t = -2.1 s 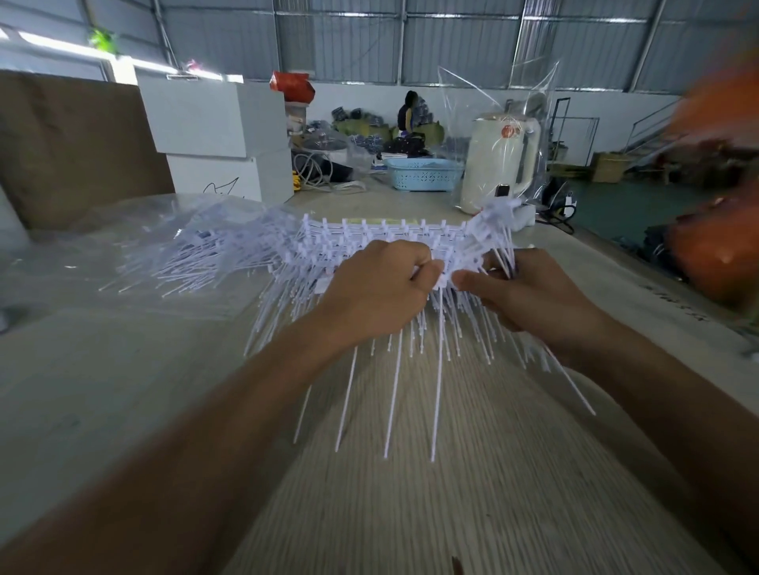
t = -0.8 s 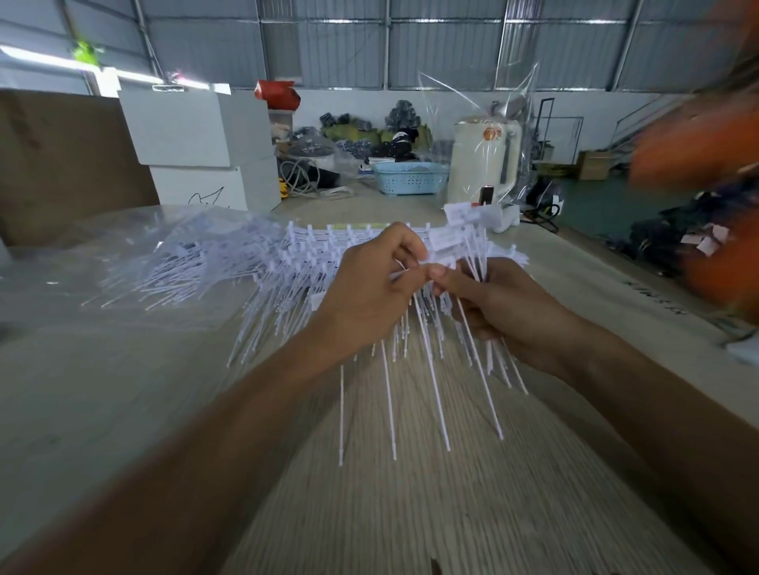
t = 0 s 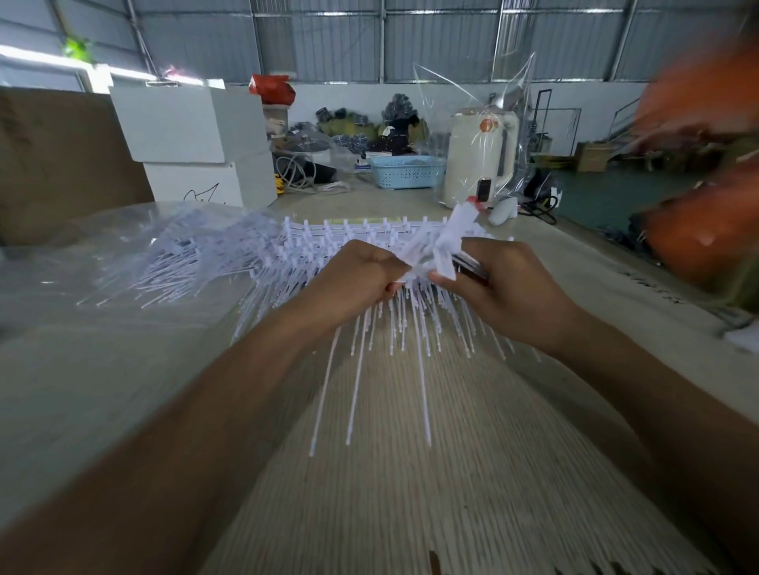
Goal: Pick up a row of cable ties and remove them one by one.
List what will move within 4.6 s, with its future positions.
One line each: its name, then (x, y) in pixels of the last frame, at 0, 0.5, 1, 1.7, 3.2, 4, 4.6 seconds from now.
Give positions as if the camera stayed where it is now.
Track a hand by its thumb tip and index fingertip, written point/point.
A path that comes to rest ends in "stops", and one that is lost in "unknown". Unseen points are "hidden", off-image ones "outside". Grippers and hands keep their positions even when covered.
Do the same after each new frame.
short row of white cable ties: (397, 302) (398, 306) (399, 301) (417, 291) (411, 300) (415, 282) (425, 278)
bunch of loose white cable ties: (448, 244) (441, 236) (501, 219) (467, 234) (448, 237) (453, 237) (482, 219)
left hand: (402, 266)/(391, 294) (410, 250)/(396, 289) (412, 252)/(402, 293) (417, 279)/(415, 258) (409, 263)/(388, 293) (407, 266)/(426, 244) (415, 255)/(423, 265)
right hand: (435, 266)/(458, 279) (437, 256)/(461, 274) (478, 225)/(504, 265) (431, 262)/(440, 289) (437, 255)/(468, 281) (434, 248)/(442, 278) (442, 247)/(465, 278)

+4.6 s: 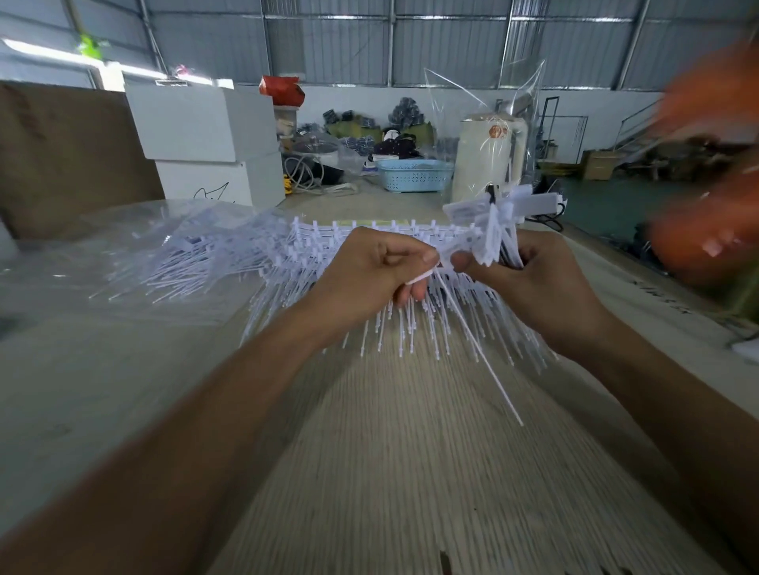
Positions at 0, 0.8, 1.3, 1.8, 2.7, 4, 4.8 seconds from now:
short row of white cable ties: (439, 282) (441, 297) (439, 290) hidden hidden hidden hidden
bunch of loose white cable ties: (498, 225) (495, 231) (482, 231) (470, 242) (456, 245) (174, 264) (188, 252)
clear plastic bag of cable ties: (180, 258) (180, 258) (180, 258) (180, 258) (180, 258) (123, 240) (118, 232)
left hand: (430, 259)/(437, 270) (436, 263)/(437, 279) (436, 252)/(435, 254) (403, 200)/(421, 207) (496, 276)/(486, 277) (158, 284)/(144, 301) (164, 265)/(158, 278)
right hand: (458, 252)/(479, 283) (456, 256)/(506, 283) (464, 247)/(452, 263) (426, 267)/(439, 293) (431, 295)/(427, 311) (205, 250)/(200, 198) (218, 201)/(190, 180)

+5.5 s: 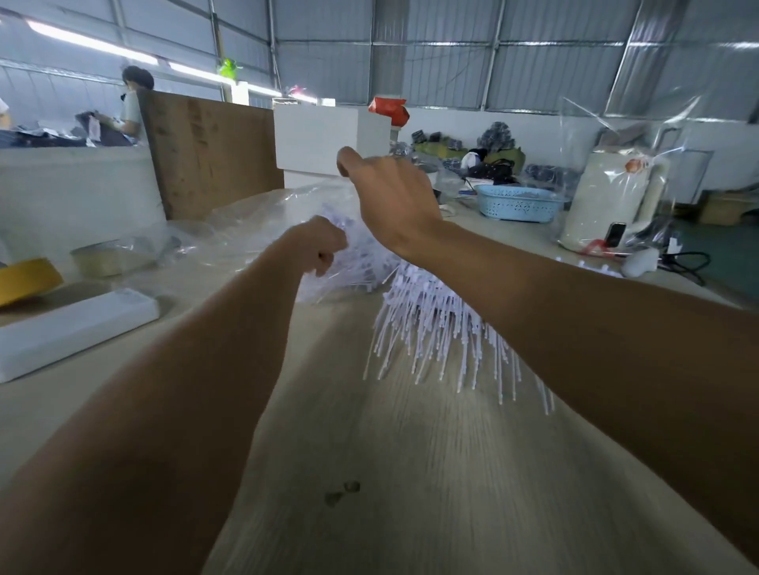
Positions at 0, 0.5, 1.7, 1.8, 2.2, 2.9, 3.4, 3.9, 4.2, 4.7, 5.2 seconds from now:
clear plastic bag of cable ties: (285, 231) (309, 235) (367, 265) stops
long row of white cable ties: hidden hidden (557, 305) (553, 305) (551, 301) (578, 251) (556, 289) (526, 288) (512, 288) (502, 264) (534, 192)
left hand: (337, 247)/(331, 246) (340, 246)/(336, 236) (437, 291)/(426, 283) (424, 287)/(413, 285) (400, 279)/(400, 289) (397, 255)/(409, 252) (418, 272)/(419, 273) (411, 279)/(418, 279) (406, 278)/(413, 279) (409, 270)/(412, 272) (447, 300)/(449, 297)
right hand: (391, 192)/(352, 158) (394, 214)/(361, 174) (698, 344)/(691, 327) (690, 352)/(691, 340) (711, 345)/(704, 350) (751, 327)/(730, 325) (707, 316)/(691, 318) (506, 233)/(490, 220) (472, 244)/(468, 244) (493, 214)/(481, 220) (544, 117)/(535, 113)

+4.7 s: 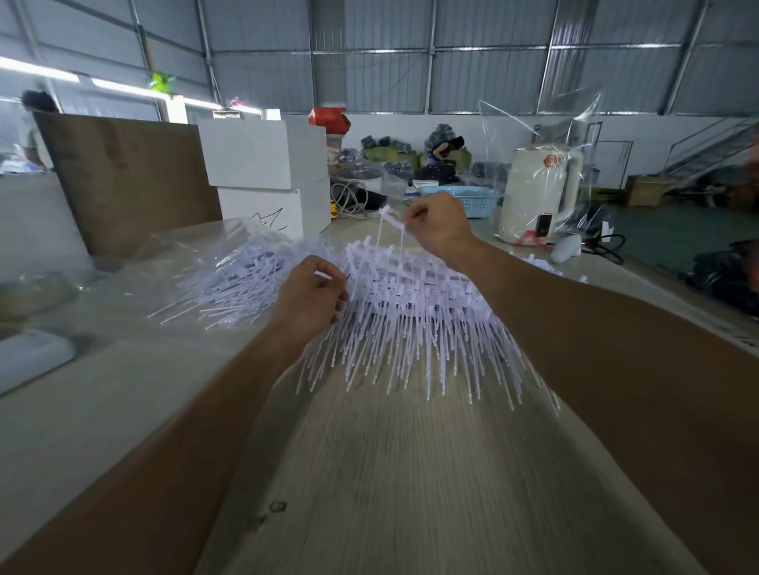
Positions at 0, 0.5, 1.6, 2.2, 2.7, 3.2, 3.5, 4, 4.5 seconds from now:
long row of white cable ties: (429, 263) (445, 193) (507, 121) (472, 309) (445, 304) (470, 321) (449, 298) (412, 346) (409, 339)
left hand: (336, 278)/(339, 279) (376, 304)/(380, 300) (413, 143)/(417, 141) (427, 298)/(415, 285) (412, 249)/(425, 243) (498, 288)/(466, 299) (475, 279)/(440, 297) (493, 286)/(477, 284) (503, 301)/(498, 312)
right hand: (415, 216)/(405, 223) (443, 123)/(434, 119) (641, 130)/(649, 96) (585, 328)/(569, 317) (575, 304)/(565, 296) (555, 318)/(544, 310) (594, 285)/(586, 275) (542, 316)/(536, 305) (537, 315)/(537, 322)

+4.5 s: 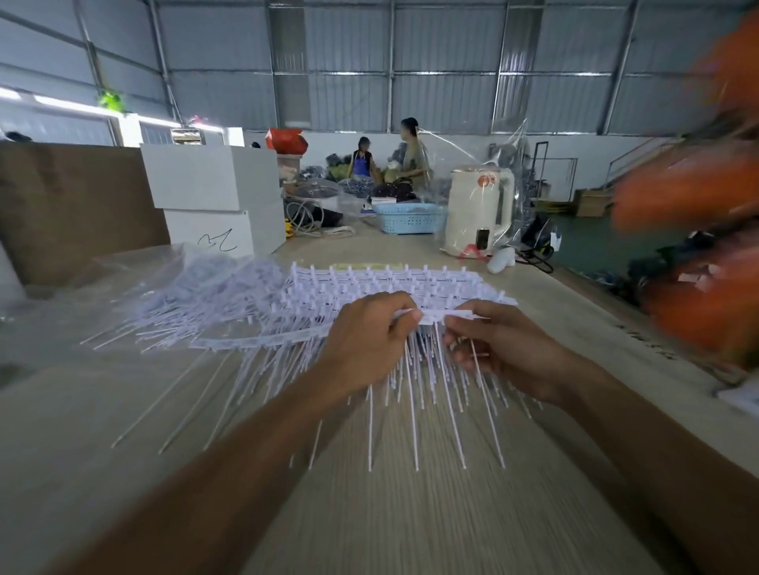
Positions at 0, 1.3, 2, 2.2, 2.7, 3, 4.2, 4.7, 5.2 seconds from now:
long row of white cable ties: (332, 346) (313, 351) (312, 357) (312, 357) (319, 356) (315, 377) (310, 368) (312, 370) (307, 362)
left hand: (415, 308)/(414, 318) (413, 309)/(400, 332) (409, 309)/(398, 344) (413, 310)/(398, 341) (409, 320)/(424, 330) (391, 336)/(410, 336) (393, 310)/(371, 343) (398, 313)/(372, 345) (396, 306)/(384, 340)
right hand: (445, 319)/(445, 325) (428, 316)/(426, 321) (423, 322)/(423, 332) (428, 320)/(425, 320) (478, 299)/(457, 308) (412, 348)/(422, 369) (414, 326)/(419, 331) (418, 323)/(422, 331) (471, 287)/(450, 273)

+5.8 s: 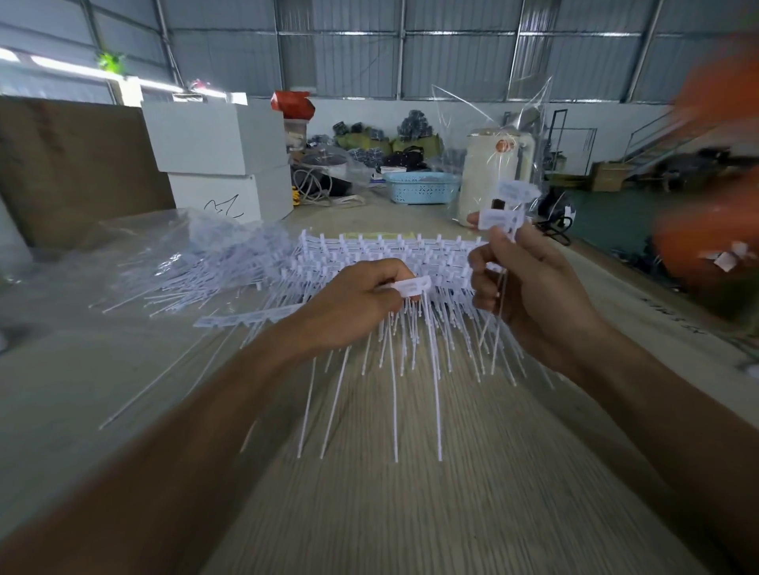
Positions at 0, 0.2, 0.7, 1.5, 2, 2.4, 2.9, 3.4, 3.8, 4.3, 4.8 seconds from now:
long row of white cable ties: (323, 327) (327, 323) (330, 326) (334, 332) (331, 330) (336, 333) (343, 332) (347, 332) (352, 315) (341, 322) (348, 326)
small bunch of loose white cable ties: (505, 225) (457, 252) (468, 260) (464, 268) (459, 273) (470, 266) (500, 222) (471, 258) (468, 253) (446, 267) (521, 219)
left hand: (404, 291)/(419, 299) (406, 291)/(430, 279) (414, 294)/(415, 277) (413, 268)/(382, 300) (416, 272)/(381, 305) (427, 301)/(396, 314) (427, 285)/(446, 272) (435, 298)/(430, 290) (427, 284)/(417, 293) (402, 270)/(395, 300) (427, 277)/(414, 309)
right hand: (489, 231)/(469, 222) (453, 260)/(439, 277) (427, 279)/(452, 307) (443, 285)/(457, 303) (442, 285)/(439, 265) (458, 273)/(490, 298) (486, 233)/(486, 273) (437, 287)/(450, 300) (438, 278)/(448, 293) (436, 280)/(441, 291) (499, 236)/(503, 259)

